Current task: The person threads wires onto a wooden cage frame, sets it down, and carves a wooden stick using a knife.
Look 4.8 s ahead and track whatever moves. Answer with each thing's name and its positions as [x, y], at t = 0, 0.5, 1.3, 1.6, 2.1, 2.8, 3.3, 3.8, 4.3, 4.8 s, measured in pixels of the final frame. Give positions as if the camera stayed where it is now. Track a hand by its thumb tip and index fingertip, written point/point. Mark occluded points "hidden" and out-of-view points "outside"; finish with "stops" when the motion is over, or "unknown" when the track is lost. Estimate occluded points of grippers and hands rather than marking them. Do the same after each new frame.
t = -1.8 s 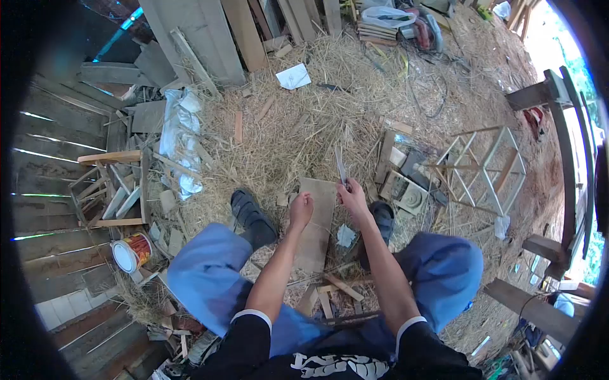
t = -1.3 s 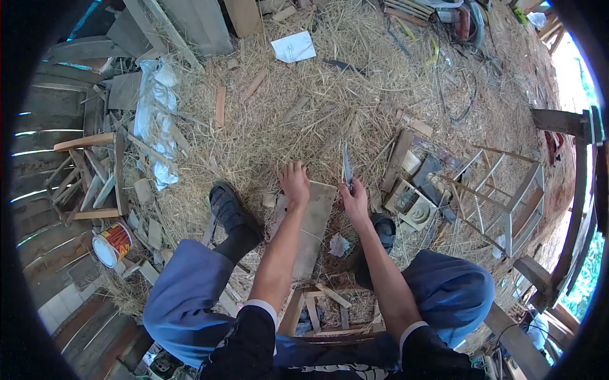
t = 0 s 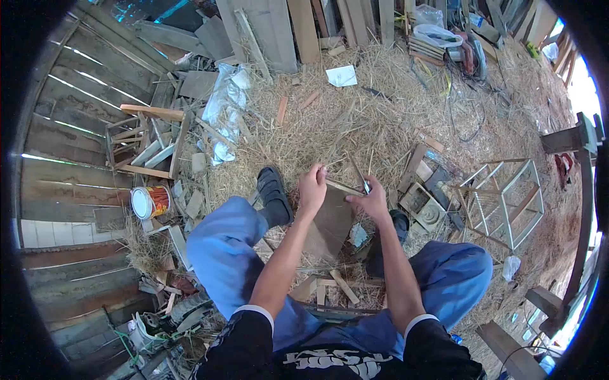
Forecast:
knife: [363, 180] [368, 185] [359, 168] [316, 155] [312, 149] [289, 155] [266, 183] [255, 165] [262, 128] [265, 125]
flat notched wooden board: [330, 218] [344, 196] [349, 188] [350, 160] stops
thin bamboo rod: [326, 167] [319, 159] [304, 148] [302, 162] [306, 181] hidden hidden hidden hidden hidden
left hand: [324, 169]/[321, 169] [311, 175]/[314, 171] [305, 161]/[306, 163] [305, 156]/[308, 159] [295, 163]/[301, 160] [262, 193]/[267, 184] [233, 204]/[243, 200] [225, 173]/[232, 173] [241, 162]/[245, 161] [239, 161]/[242, 159]
right hand: [348, 199]/[362, 180] [361, 202]/[372, 179] [347, 171]/[358, 159] [306, 173]/[316, 171] [295, 174]/[309, 159] [284, 170]/[290, 167] [256, 198]/[265, 194] [249, 174]/[249, 181] [259, 137]/[267, 138] [262, 137]/[269, 132]

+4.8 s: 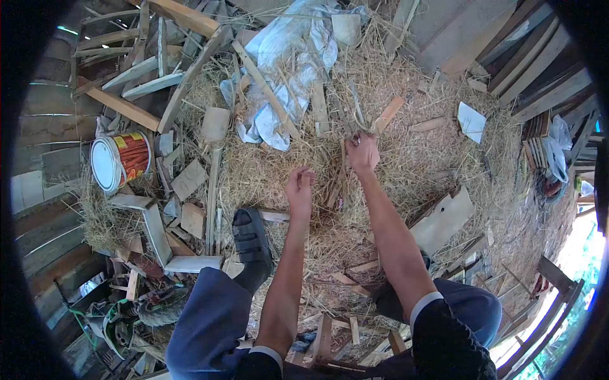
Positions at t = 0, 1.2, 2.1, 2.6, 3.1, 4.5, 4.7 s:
knife: [359, 123] [456, 367] outside [390, 359] outside outside outside
flat pale wooden stick: [343, 171] outside outside outside outside outside outside
left hand: [306, 171]/[308, 167] [417, 377]/[416, 344] outside outside/[326, 373] outside/[348, 375] outside outside
right hand: [348, 140]/[358, 136] outside/[422, 376] outside [373, 371]/[382, 358] outside outside outside

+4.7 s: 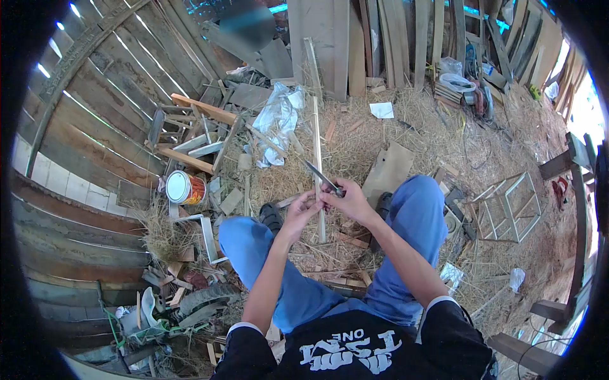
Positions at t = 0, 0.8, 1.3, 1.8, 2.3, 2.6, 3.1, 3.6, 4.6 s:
knife: [324, 180] [336, 184] [341, 188] [331, 192] [343, 185] [339, 191] [339, 191] [360, 171] [343, 178]
flat pale wooden stick: [318, 171] [333, 190] [328, 194] [329, 191] [325, 190] [329, 190] [334, 190] [324, 189] [332, 192]
left hand: [323, 204]/[321, 190] [333, 207]/[330, 194] [327, 197]/[330, 192] [328, 200]/[329, 202] [322, 196]/[326, 203] [327, 199]/[330, 207] [332, 203]/[337, 204] [325, 197]/[324, 183] [331, 202]/[332, 188]
right hand: [322, 196]/[325, 191] [329, 195]/[340, 192] [329, 188]/[337, 185] [333, 200]/[343, 186] [344, 192]/[356, 180] [342, 198]/[353, 184] [343, 198]/[353, 186] [359, 179]/[373, 169] [350, 181]/[362, 170]

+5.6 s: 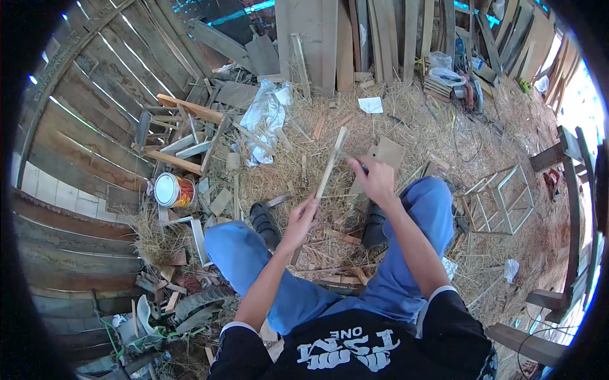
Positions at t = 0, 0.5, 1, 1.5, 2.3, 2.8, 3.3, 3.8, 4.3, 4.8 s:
knife: [355, 162] [329, 172] [327, 179] [338, 166] [347, 164] [332, 178] [330, 180] [327, 185] [326, 183] [336, 168]
left hand: [315, 202]/[317, 191] [315, 198]/[318, 186] [319, 203]/[321, 188] [320, 205]/[322, 190] [319, 206]/[325, 194] [321, 207]/[328, 199] [319, 206]/[327, 199] [321, 207]/[329, 205] [319, 203]/[326, 208] [319, 203]/[327, 199]
right hand: [351, 162]/[357, 164] [337, 175]/[340, 191] [338, 178]/[342, 192] [343, 173]/[344, 186] [355, 164]/[354, 180] [346, 177]/[347, 193] [340, 182]/[344, 199] [335, 185]/[340, 201] [335, 182]/[339, 202] [343, 169]/[343, 191]

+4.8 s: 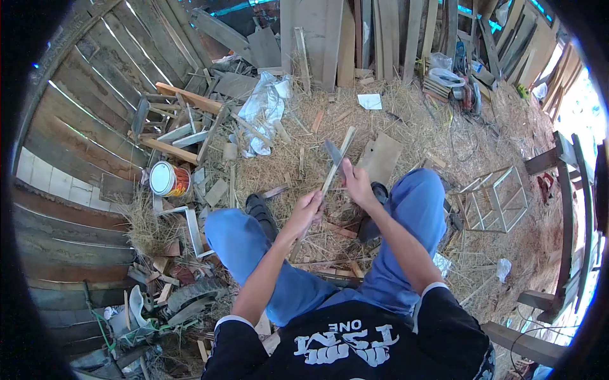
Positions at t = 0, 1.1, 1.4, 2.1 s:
knife: [338, 159] [331, 163] [343, 133] [344, 101]
flat pale wooden stick: [323, 192] [299, 185] [269, 155] [309, 116]
left hand: [320, 193]/[328, 189] [295, 177]/[300, 180] [265, 143]/[269, 142] [309, 119]/[306, 116]
right hand: [345, 160]/[344, 182] [333, 170]/[339, 191] [341, 137]/[350, 156] [338, 112]/[349, 101]

